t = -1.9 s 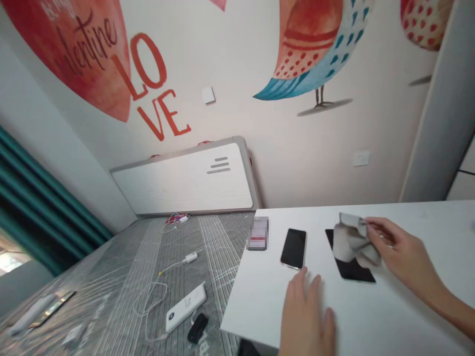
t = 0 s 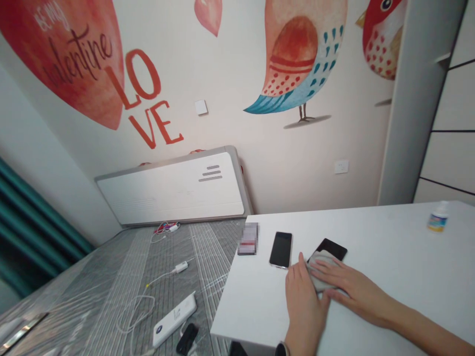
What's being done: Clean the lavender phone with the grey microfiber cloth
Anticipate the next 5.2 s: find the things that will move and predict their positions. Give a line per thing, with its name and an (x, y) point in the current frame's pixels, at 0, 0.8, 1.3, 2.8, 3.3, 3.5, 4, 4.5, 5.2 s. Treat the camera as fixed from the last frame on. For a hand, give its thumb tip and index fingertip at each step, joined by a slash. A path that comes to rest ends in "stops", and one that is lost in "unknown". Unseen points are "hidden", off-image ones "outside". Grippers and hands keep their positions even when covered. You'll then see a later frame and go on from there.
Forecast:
grey microfiber cloth: (321, 269) (327, 254) (322, 250) (328, 256) (330, 244) (322, 251) (334, 240) (329, 254) (346, 229)
lavender phone: (281, 249) (281, 249) (281, 249) (281, 249) (281, 249) (281, 249) (281, 249) (281, 247) (286, 258)
left hand: (322, 293)/(302, 255) (320, 290)/(299, 254) (323, 292)/(300, 255) (317, 289)/(299, 255) (317, 287)/(299, 255) (317, 287)/(301, 255) (312, 286)/(297, 255) (283, 263)/(268, 240) (285, 280)/(275, 253)
right hand: (325, 288)/(311, 267) (327, 279)/(316, 252) (327, 279)/(315, 255) (331, 286)/(317, 253) (327, 275)/(316, 249) (327, 278)/(315, 251) (335, 250)/(327, 236) (334, 263)/(325, 255) (353, 229)/(348, 220)

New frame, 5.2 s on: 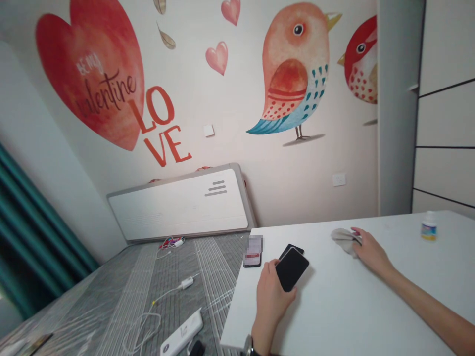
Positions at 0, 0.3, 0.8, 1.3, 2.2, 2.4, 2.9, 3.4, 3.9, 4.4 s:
grey microfiber cloth: (345, 239) (366, 243) stops
lavender phone: (290, 269) (312, 249) (315, 256) (316, 259) (310, 250) (310, 248) (310, 248) (311, 251) (309, 250) (309, 254)
left hand: (291, 290)/(280, 264) (308, 267)/(307, 242) (303, 264)/(308, 239) (305, 259)/(311, 242) (299, 255)/(301, 236) (298, 254)/(300, 235) (299, 255)/(300, 236) (300, 257)/(301, 239) stops
right hand: (352, 240)/(348, 231) (336, 236)/(329, 231) (329, 249)/(320, 245) (330, 255)/(322, 250) (327, 256)/(319, 249) (326, 257)/(316, 248) (324, 259)/(313, 246) (325, 260)/(312, 246) stops

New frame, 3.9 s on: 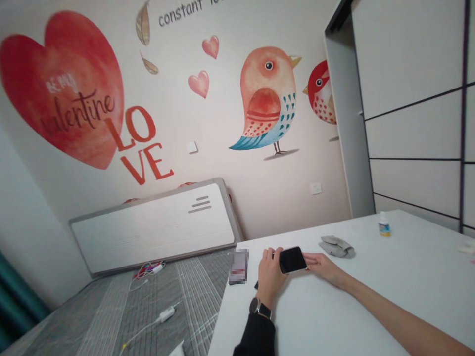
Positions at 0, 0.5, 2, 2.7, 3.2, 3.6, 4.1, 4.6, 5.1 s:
lavender phone: (291, 260) (291, 264) (292, 263) (296, 260) (294, 263) (290, 260) (268, 249) (256, 255) (263, 256)
clear phone case: hidden hidden hidden (302, 265) (300, 266) (297, 265) (290, 267) (293, 252) (290, 249)
left hand: (284, 272)/(283, 252) (285, 272)/(284, 253) (286, 271)/(284, 253) (294, 272)/(287, 251) (304, 278)/(289, 250) (300, 273)/(290, 250) (271, 250)/(270, 243) (246, 248)/(257, 243) (250, 248)/(267, 244)
right hand: (303, 270)/(291, 258) (303, 270)/(292, 259) (303, 272)/(293, 258) (307, 270)/(299, 258) (309, 271)/(298, 258) (307, 265)/(297, 257) (303, 264)/(298, 260) (307, 251)/(305, 249) (306, 241)/(305, 241)

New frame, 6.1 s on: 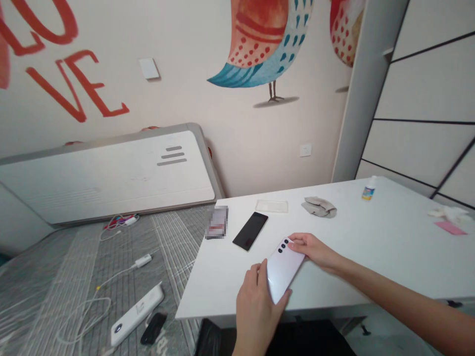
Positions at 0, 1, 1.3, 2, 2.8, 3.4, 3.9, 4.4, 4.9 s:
grey microfiber cloth: (319, 207) (288, 241) (286, 253) (288, 263) (273, 289) (276, 263) (279, 265) (281, 254) (283, 262)
lavender phone: (284, 268) (281, 272) (273, 286) stops
left hand: (283, 291)/(268, 262) (290, 294)/(267, 265) (278, 303)/(255, 270) (277, 304)/(254, 272) (277, 304)/(253, 273) (277, 300)/(253, 272) (279, 301)/(253, 272) stops
right hand: (285, 246)/(282, 246) (291, 236)/(291, 238) (292, 246)/(288, 252) (292, 250)/(282, 245) (289, 327)/(266, 277) (280, 309)/(267, 263) (283, 304)/(271, 258) (283, 304)/(270, 261) (290, 305)/(274, 262)

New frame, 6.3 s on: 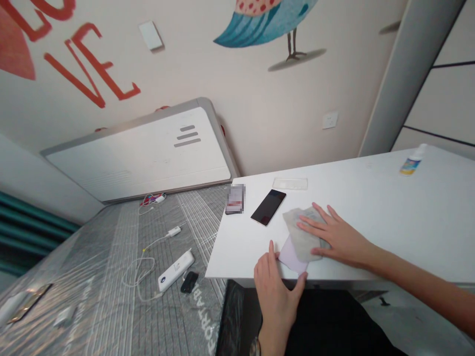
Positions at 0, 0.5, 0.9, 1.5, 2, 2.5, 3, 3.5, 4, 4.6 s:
grey microfiber cloth: (305, 233) (303, 235) (304, 237) (294, 256) (297, 251) (305, 241) (307, 235) (313, 242) (303, 246) (298, 255)
right hand: (309, 268)/(294, 233) (309, 266)/(294, 230) (309, 267)/(294, 231) (310, 288)/(287, 246) (309, 281)/(290, 242) (311, 275)/(294, 237) (312, 279)/(293, 242) (323, 285)/(301, 244) (309, 273)/(291, 233) (315, 286)/(293, 256)

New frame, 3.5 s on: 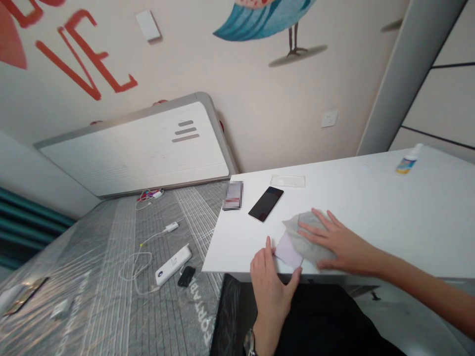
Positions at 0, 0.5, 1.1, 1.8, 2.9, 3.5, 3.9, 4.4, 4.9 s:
grey microfiber cloth: (309, 237) (299, 241) (294, 250) (291, 248) (295, 242) (304, 234) (304, 235) (300, 249) (306, 235)
lavender phone: (290, 251) (290, 251) (290, 251) (290, 251) (290, 251) (280, 254) (286, 253) (296, 266) (293, 268)
left hand: (292, 267)/(269, 240) (291, 268)/(269, 239) (290, 270)/(269, 240) (293, 267)/(269, 240) (292, 267)/(268, 239) (291, 267)/(276, 245) (296, 266)/(280, 243) (292, 269)/(299, 258) (292, 268)/(297, 257)
right hand: (317, 278)/(296, 239) (304, 267)/(287, 229) (309, 279)/(289, 250) (306, 284)/(285, 241) (305, 274)/(285, 240) (309, 270)/(302, 231) (307, 262)/(303, 229) (306, 277)/(296, 237) (310, 267)/(301, 231)

